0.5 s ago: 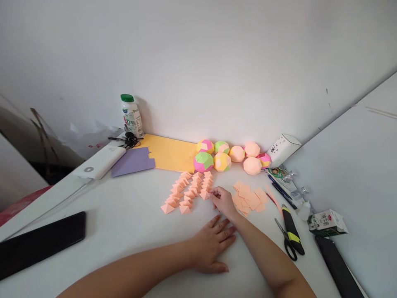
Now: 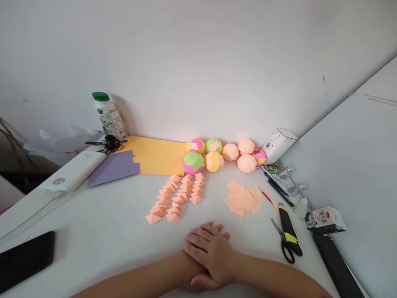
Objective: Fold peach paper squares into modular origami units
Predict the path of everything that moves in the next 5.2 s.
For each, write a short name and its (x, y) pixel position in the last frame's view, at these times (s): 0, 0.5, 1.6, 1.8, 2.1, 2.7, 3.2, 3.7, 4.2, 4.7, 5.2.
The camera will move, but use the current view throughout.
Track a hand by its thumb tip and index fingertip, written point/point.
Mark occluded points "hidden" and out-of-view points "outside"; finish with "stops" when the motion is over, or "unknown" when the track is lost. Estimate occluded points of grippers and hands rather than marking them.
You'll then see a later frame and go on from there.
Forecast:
peach paper square: hidden hidden hidden hidden hidden hidden hidden hidden (237, 193) (211, 215) (212, 220)

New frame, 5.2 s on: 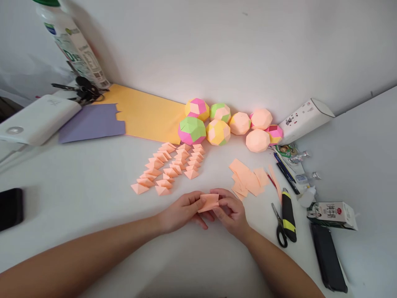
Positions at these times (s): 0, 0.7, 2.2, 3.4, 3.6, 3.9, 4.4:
left hand: (210, 197)/(215, 206) (211, 204)/(210, 211) (211, 202)/(210, 213) (210, 201)/(211, 216) (209, 201)/(211, 217) (210, 204)/(211, 215) (212, 207)/(210, 215)
right hand: (217, 206)/(215, 209) (214, 205)/(218, 197) (215, 201)/(218, 209) (215, 202)/(218, 210) stops

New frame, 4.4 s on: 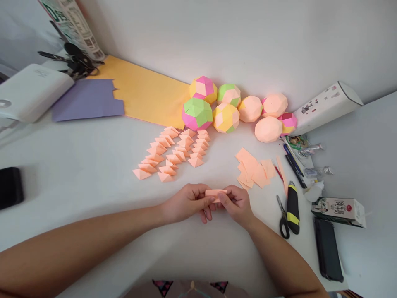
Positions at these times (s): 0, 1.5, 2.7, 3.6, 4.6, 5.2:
left hand: (218, 198)/(215, 206) (212, 206)/(220, 199) (209, 201)/(211, 203) (214, 195)/(206, 198) (216, 200)/(214, 196) (216, 201)/(216, 195)
right hand: (220, 194)/(223, 203) (220, 206)/(220, 209) (217, 202)/(217, 204) (216, 198)/(213, 203) (219, 199)/(212, 195) (222, 202)/(212, 195)

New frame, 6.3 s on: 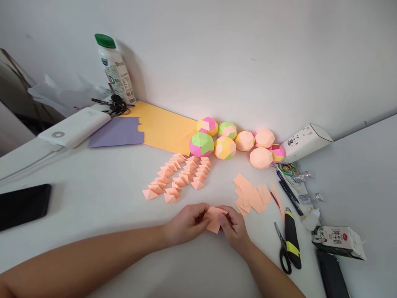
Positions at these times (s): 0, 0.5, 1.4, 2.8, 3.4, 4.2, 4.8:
left hand: (209, 221)/(208, 222) (212, 208)/(202, 220) (214, 229)/(218, 216) (210, 223)/(216, 225) (214, 216)/(211, 223) (215, 217)/(209, 227) (215, 217)/(205, 228)
right hand: (220, 215)/(214, 211) (222, 221)/(225, 202) (219, 217)/(218, 225) (217, 217)/(219, 213) (218, 214)/(218, 221) (219, 213)/(221, 223) (219, 214)/(222, 225)

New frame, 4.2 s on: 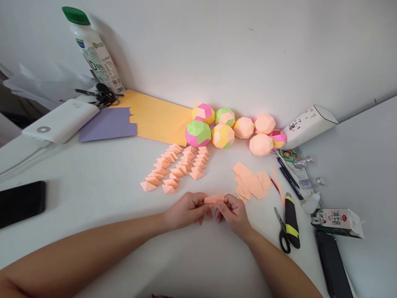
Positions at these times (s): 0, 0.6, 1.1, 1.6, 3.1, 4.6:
peach paper square: (214, 200) (214, 202) (214, 208) (212, 202) (217, 203) (213, 214)
left hand: (214, 205)/(209, 215) (214, 205)/(205, 216) (212, 212)/(208, 218) (215, 206)/(203, 223) (213, 203)/(216, 206) (217, 209)/(208, 213)
right hand: (218, 201)/(221, 211) (219, 202)/(222, 212) (215, 216)/(215, 217) (221, 208)/(222, 207) (221, 204)/(220, 205) (217, 208)/(222, 215)

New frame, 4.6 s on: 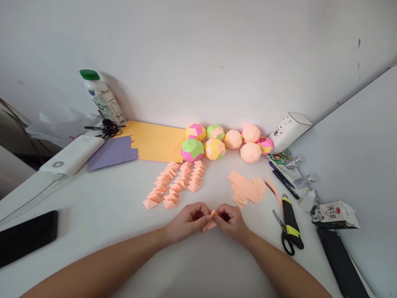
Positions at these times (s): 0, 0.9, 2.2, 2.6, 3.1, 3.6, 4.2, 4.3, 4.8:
peach paper square: (210, 221) (211, 219) (211, 210) (209, 214) (212, 211) (213, 209) (213, 209) (213, 208) (211, 206)
left hand: (212, 215)/(206, 221) (211, 216)/(211, 208) (210, 209)/(203, 220) (210, 209)/(206, 221) (211, 211)/(214, 218) (213, 215)/(214, 217) (212, 214)/(211, 221) (212, 213)/(207, 221) (210, 210)/(209, 215)
right hand: (214, 215)/(220, 222) (215, 214)/(219, 219) (217, 217)/(211, 216) (211, 222)/(210, 224) (212, 218)/(213, 220) (213, 215)/(216, 218) (214, 213)/(217, 216) (215, 212)/(218, 214) (215, 210)/(213, 214)

